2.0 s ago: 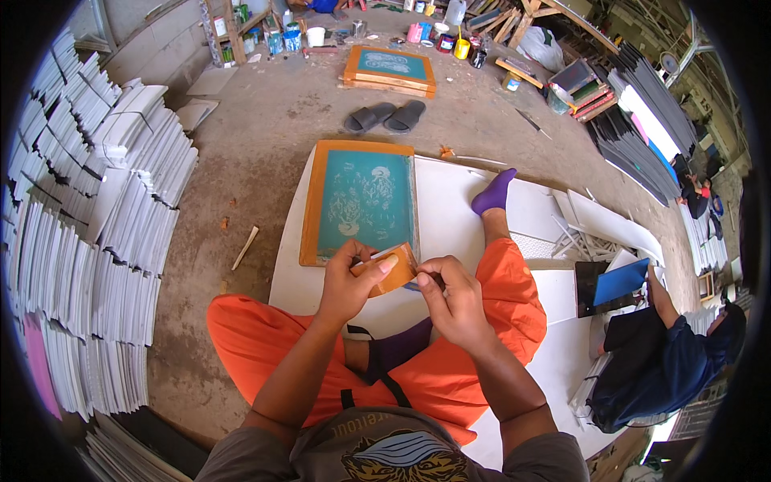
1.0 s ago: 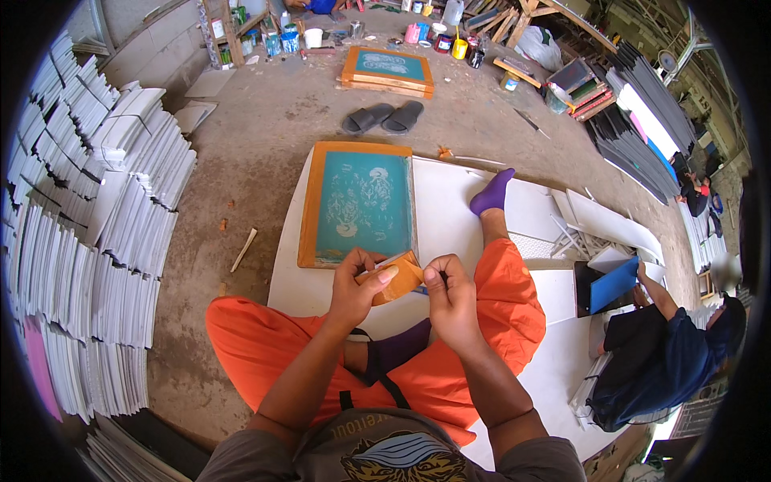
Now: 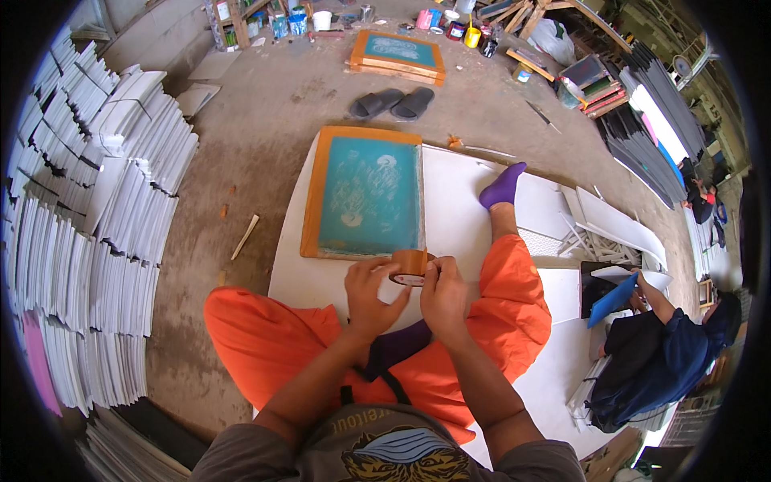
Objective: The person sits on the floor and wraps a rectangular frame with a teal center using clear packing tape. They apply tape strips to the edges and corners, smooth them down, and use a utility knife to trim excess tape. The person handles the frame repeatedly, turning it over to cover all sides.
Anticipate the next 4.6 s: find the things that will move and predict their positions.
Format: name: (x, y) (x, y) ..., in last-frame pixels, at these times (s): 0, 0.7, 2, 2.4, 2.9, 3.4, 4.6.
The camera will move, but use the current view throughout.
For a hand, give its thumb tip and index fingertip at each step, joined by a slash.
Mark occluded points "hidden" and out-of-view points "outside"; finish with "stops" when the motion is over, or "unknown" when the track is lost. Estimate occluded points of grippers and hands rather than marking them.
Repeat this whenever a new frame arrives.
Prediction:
brown packing tape roll: (411, 268) (398, 262) (378, 281) (376, 280) (376, 277) (378, 279) (441, 279)
left hand: (406, 286)/(397, 263) (399, 279)/(399, 268) (360, 271)/(358, 269) (357, 267)/(356, 266) (356, 268)/(355, 273) (357, 271)/(359, 274) (318, 261)/(318, 268)
right hand: (432, 265)/(434, 268) (406, 267)/(412, 268) (376, 291)/(381, 263) (380, 290)/(378, 262) (382, 289)/(377, 259) (382, 291)/(377, 261) (428, 293)/(429, 263)

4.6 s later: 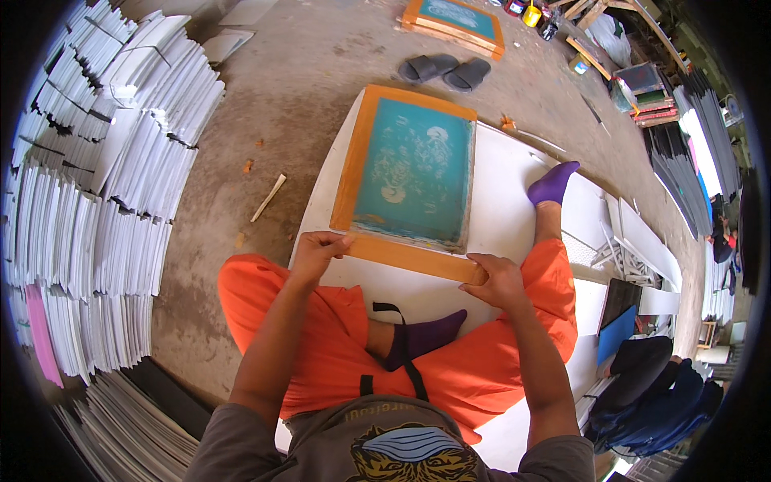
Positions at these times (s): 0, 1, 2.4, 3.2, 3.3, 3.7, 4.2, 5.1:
brown packing tape roll: (479, 275) (515, 256) (490, 251) stops
left hand: (351, 239)/(350, 245) (326, 198)/(326, 204) (309, 216)/(308, 219) (315, 218)/(314, 218) stops
right hand: (464, 288)/(470, 255) (516, 239)/(514, 244) (488, 248)/(490, 245) (491, 251)/(494, 245) (491, 250)/(494, 245) (493, 248)/(495, 245) (491, 248)/(495, 246) (485, 248)/(491, 251)

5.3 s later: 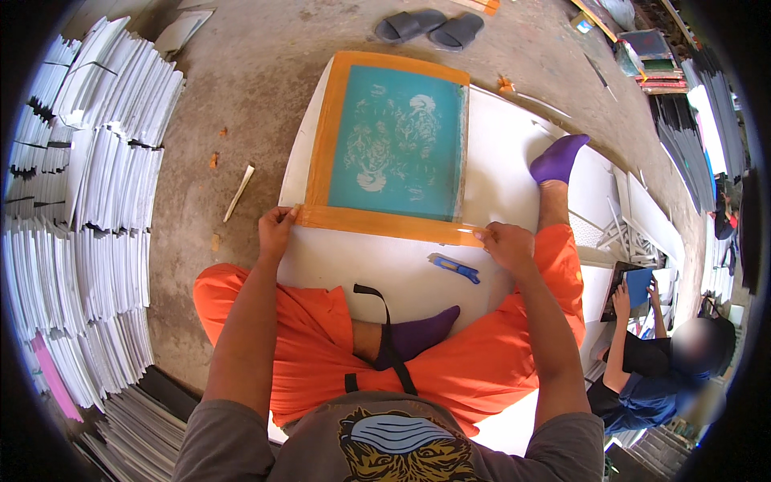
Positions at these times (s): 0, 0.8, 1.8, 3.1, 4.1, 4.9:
brown packing tape roll: (485, 237) (485, 238) (479, 235) (486, 234) (510, 245) (507, 243)
blue utility knife: (454, 268) (454, 268) (454, 268) (454, 268) (425, 269) (473, 240)
left hand: (296, 208)/(295, 212) (295, 209)/(295, 212) (299, 209)/(294, 210) (454, 277)/(453, 244) (510, 280)/(497, 244) (502, 288)/(500, 266)
right hand: (480, 232)/(491, 236) (478, 233)/(492, 239) (473, 232)/(489, 233) (484, 220)/(493, 206) (436, 271)/(433, 264) (477, 247)/(480, 249)

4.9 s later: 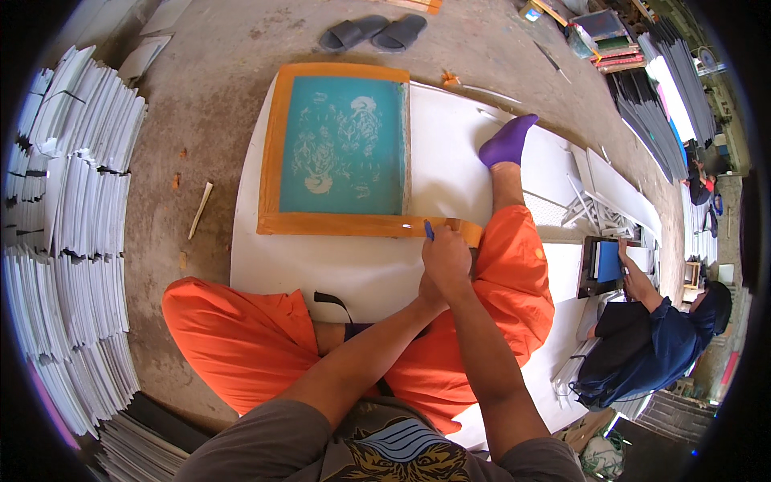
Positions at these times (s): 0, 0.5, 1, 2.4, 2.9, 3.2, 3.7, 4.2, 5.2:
brown packing tape roll: (466, 233) (467, 233) (476, 237) (466, 169) (459, 176) stops
blue utility knife: (429, 231) (427, 230) (434, 252) (475, 152) (449, 218) (455, 229) stops
left hand: (466, 278)/(461, 256) (466, 279)/(460, 258) (474, 279)/(468, 249) (350, 251)/(313, 218) (324, 238)/(285, 212) (282, 222)/(257, 207) (280, 222)/(260, 208) (279, 222)/(258, 209) (430, 255)/(415, 205)
right hand: (433, 238)/(438, 241) (430, 237)/(434, 237) (441, 253)/(449, 243) (474, 164)/(480, 161) (443, 222)/(451, 213) (421, 213)/(420, 217) (425, 217)/(424, 224) (422, 218)/(421, 226) (417, 218)/(413, 225)

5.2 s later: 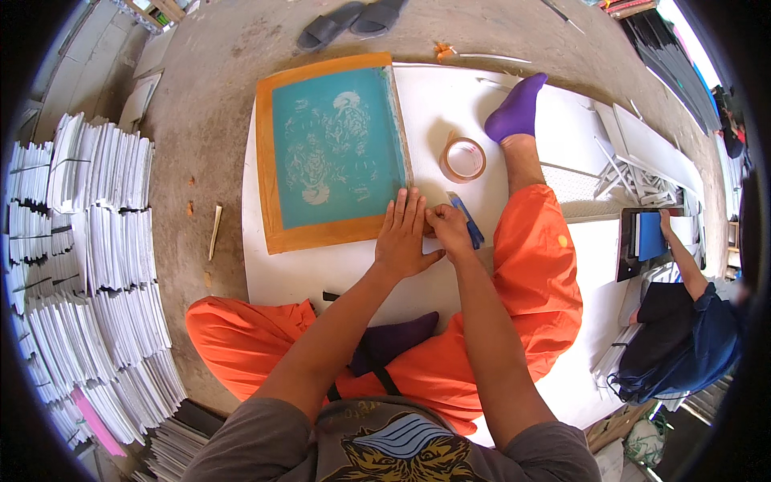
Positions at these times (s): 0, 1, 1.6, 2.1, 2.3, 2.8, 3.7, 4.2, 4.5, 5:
left hand: (442, 250)/(419, 198) (423, 245)/(420, 200) (413, 258)/(399, 206) (416, 252)/(413, 215) (415, 261)/(414, 214) (429, 281)/(425, 231) (411, 283)/(411, 236) (396, 273)/(388, 230) (279, 235)/(252, 224) (309, 225)/(285, 208)
right hand: (427, 209)/(425, 218) (442, 214)/(444, 213) (435, 217)/(434, 204) (408, 225)/(434, 200) (427, 220)/(450, 200) (449, 216)/(447, 206) (405, 235)/(431, 211) (418, 232)/(441, 212) (407, 229)/(427, 204) (335, 253)/(344, 216)

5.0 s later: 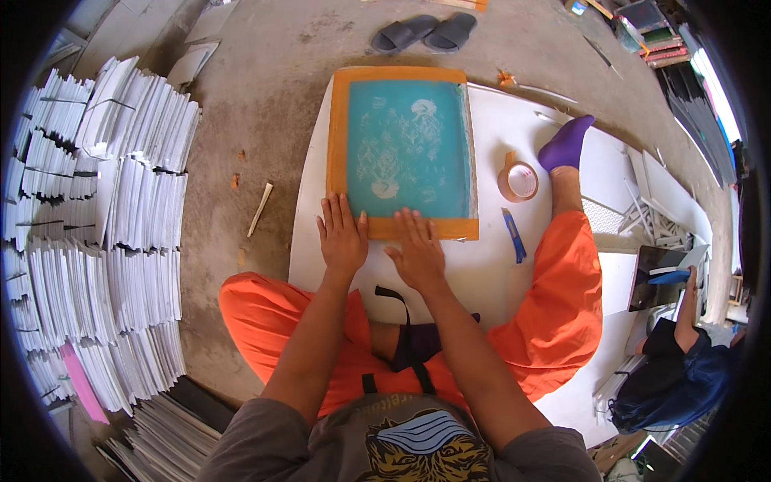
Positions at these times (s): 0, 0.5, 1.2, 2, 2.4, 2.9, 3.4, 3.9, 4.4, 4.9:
left hand: (364, 217)/(342, 196) (337, 215)/(314, 203) (346, 212)/(326, 194) (388, 256)/(370, 225) (390, 255)/(380, 223) (394, 262)/(381, 229) (393, 265)/(385, 230) (342, 230)/(329, 217) (334, 228)/(328, 223) (342, 220)/(347, 219)
right hand: (387, 248)/(401, 214) (444, 240)/(466, 211) (453, 243)/(474, 214) (435, 255)/(452, 223) (397, 261)/(412, 226) (395, 264)/(409, 230) (404, 259)/(403, 230) (431, 244)/(449, 216) (486, 212)/(491, 210) (484, 217)/(486, 215)

